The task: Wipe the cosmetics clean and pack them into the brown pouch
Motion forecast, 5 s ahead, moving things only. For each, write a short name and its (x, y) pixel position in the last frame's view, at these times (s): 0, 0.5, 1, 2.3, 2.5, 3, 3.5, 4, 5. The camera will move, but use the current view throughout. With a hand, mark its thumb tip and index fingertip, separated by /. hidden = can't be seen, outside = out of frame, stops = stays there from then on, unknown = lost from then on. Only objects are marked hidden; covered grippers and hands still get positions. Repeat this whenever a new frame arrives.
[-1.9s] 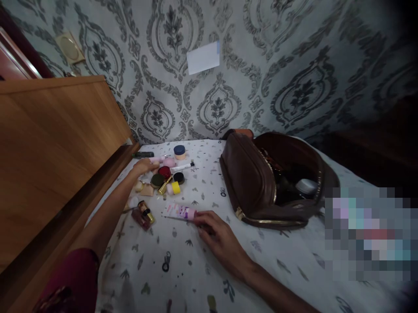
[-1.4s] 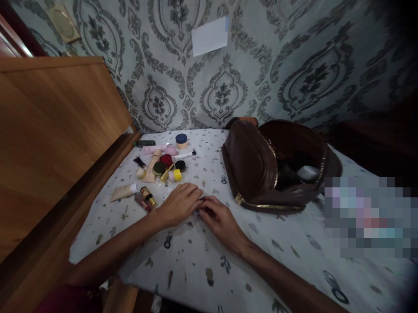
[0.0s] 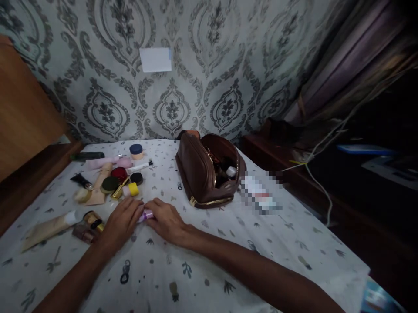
pink and purple cream tube: (146, 214) (137, 208) (145, 205) stops
white wipe: hidden hidden hidden hidden (125, 207) (112, 249) (130, 245) (139, 223) hidden
small pink jar with yellow lid: (131, 190) (131, 190) (131, 190) (130, 189) (123, 196) (126, 226) (146, 208) (165, 215) (244, 191)
left hand: (141, 207)/(145, 208) (158, 230)/(152, 235) (160, 240)/(159, 235) (131, 215)/(132, 224) (115, 204)/(118, 202) (123, 203)/(123, 205) (144, 219)/(150, 209) (142, 212)/(143, 204) (215, 215)/(220, 192)
right hand: (147, 220)/(143, 211) (151, 207)/(135, 201) (92, 233)/(105, 227) (131, 195)/(130, 187) (125, 206)/(123, 197) (118, 239)/(118, 221) (141, 216)/(146, 200) (162, 221)/(163, 208) (236, 197)/(239, 183)

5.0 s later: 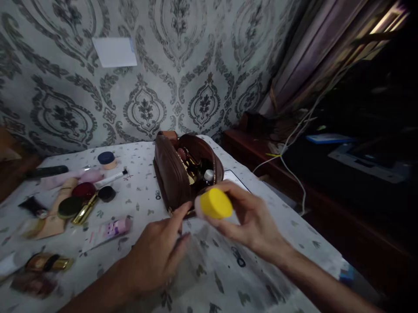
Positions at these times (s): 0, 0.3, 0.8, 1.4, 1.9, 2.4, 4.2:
small pink jar with yellow lid: (214, 205) (212, 160) (202, 175) hidden hidden hidden hidden
left hand: (187, 234)/(193, 204) (192, 219)/(196, 190) (188, 216)/(200, 201) (191, 214)/(202, 201) (190, 217)/(202, 199) stops
right hand: (206, 213)/(209, 195) (208, 168)/(205, 149) (207, 182)/(201, 178) (198, 188)/(198, 187) (196, 189)/(199, 189) stops

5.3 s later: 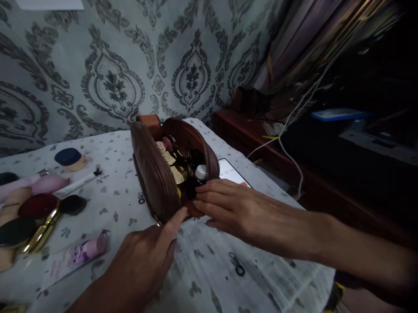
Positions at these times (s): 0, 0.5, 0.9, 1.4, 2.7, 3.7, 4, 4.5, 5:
white wipe: hidden hidden (140, 290) outside hidden outside outside outside outside
foundation bottle with gold cap: hidden outside outside hidden (44, 308) (64, 278) (58, 296) (55, 288) (79, 269)
left hand: (170, 236)/(185, 209) (148, 282)/(158, 274) (132, 311)/(142, 286) outside outside/(24, 307) outside/(45, 280) outside/(33, 301) outside/(31, 300) (30, 306)/(58, 295)

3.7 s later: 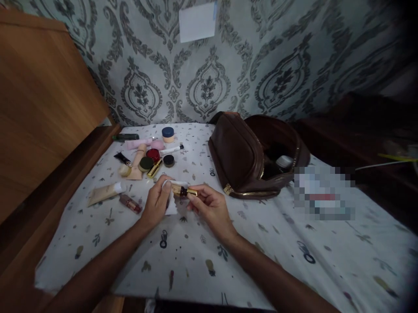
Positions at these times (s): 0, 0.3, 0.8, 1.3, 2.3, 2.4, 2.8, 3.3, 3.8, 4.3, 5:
white wipe: (170, 203) (165, 204) (162, 208) (175, 213) (173, 216) (177, 218) (212, 225) hidden hidden hidden hidden
foundation bottle with gold cap: (182, 190) (179, 197) (180, 192) (192, 189) (182, 205) (185, 205) (285, 166) (303, 150) (279, 159) hidden hidden
left hand: (170, 180)/(175, 186) (166, 176)/(168, 194) (171, 176)/(172, 191) (185, 187)/(183, 195) (182, 194)/(179, 200) (182, 196)/(182, 200) (224, 212)/(230, 200) (263, 205)/(271, 184) (261, 200)/(274, 185) (258, 205)/(271, 186) (255, 206)/(271, 184)
right hand: (187, 194)/(188, 191) (182, 203)/(183, 200) (187, 195)/(187, 190) (186, 195)/(184, 196) (181, 211)/(179, 209) (184, 213)/(183, 209) (297, 166)/(290, 159) (308, 148)/(310, 147) (284, 162)/(281, 155) (278, 164)/(272, 163) (265, 165)/(261, 167)

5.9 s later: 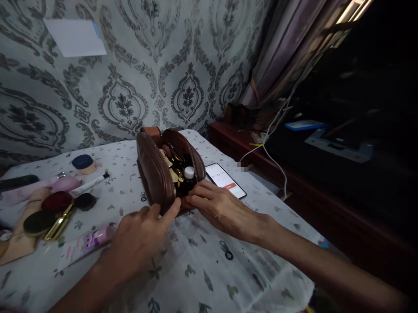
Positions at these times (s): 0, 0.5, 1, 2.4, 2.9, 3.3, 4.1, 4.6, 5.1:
white wipe: hidden hidden (115, 223) (117, 251) (96, 252) (111, 245) (104, 251) (115, 259) (182, 226)
slim gold cosmetic tube: (59, 223) (59, 223) (59, 223) (130, 220) (119, 259) (132, 234) (137, 221) (147, 213) (193, 171)
left hand: (155, 218)/(175, 200) (167, 215)/(179, 203) (115, 219)/(121, 211) (116, 249)/(115, 227) (99, 230)/(105, 237) (115, 241)/(125, 219) (113, 248)/(124, 236) (122, 246)/(128, 220) (180, 229)/(184, 200)

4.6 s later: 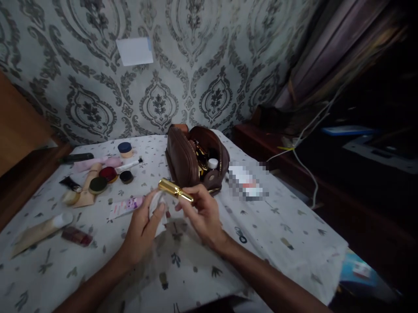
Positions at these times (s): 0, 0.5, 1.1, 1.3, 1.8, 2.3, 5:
white wipe: (157, 211) (205, 204) hidden hidden hidden hidden (63, 220)
slim gold cosmetic tube: (175, 191) (221, 155) (208, 163) (208, 165) (206, 168) (205, 171) hidden
left hand: (163, 203)/(165, 189) (203, 206)/(208, 185) (200, 201)/(213, 176) (202, 202)/(213, 176) (194, 210)/(210, 184) (195, 193)/(205, 191) (53, 246)/(80, 221)
right hand: (179, 196)/(182, 194) (223, 155)/(222, 151) (209, 173)/(212, 179) (209, 173)/(210, 181) (208, 179)/(212, 183) (208, 180)/(210, 183) (134, 236)/(128, 241)

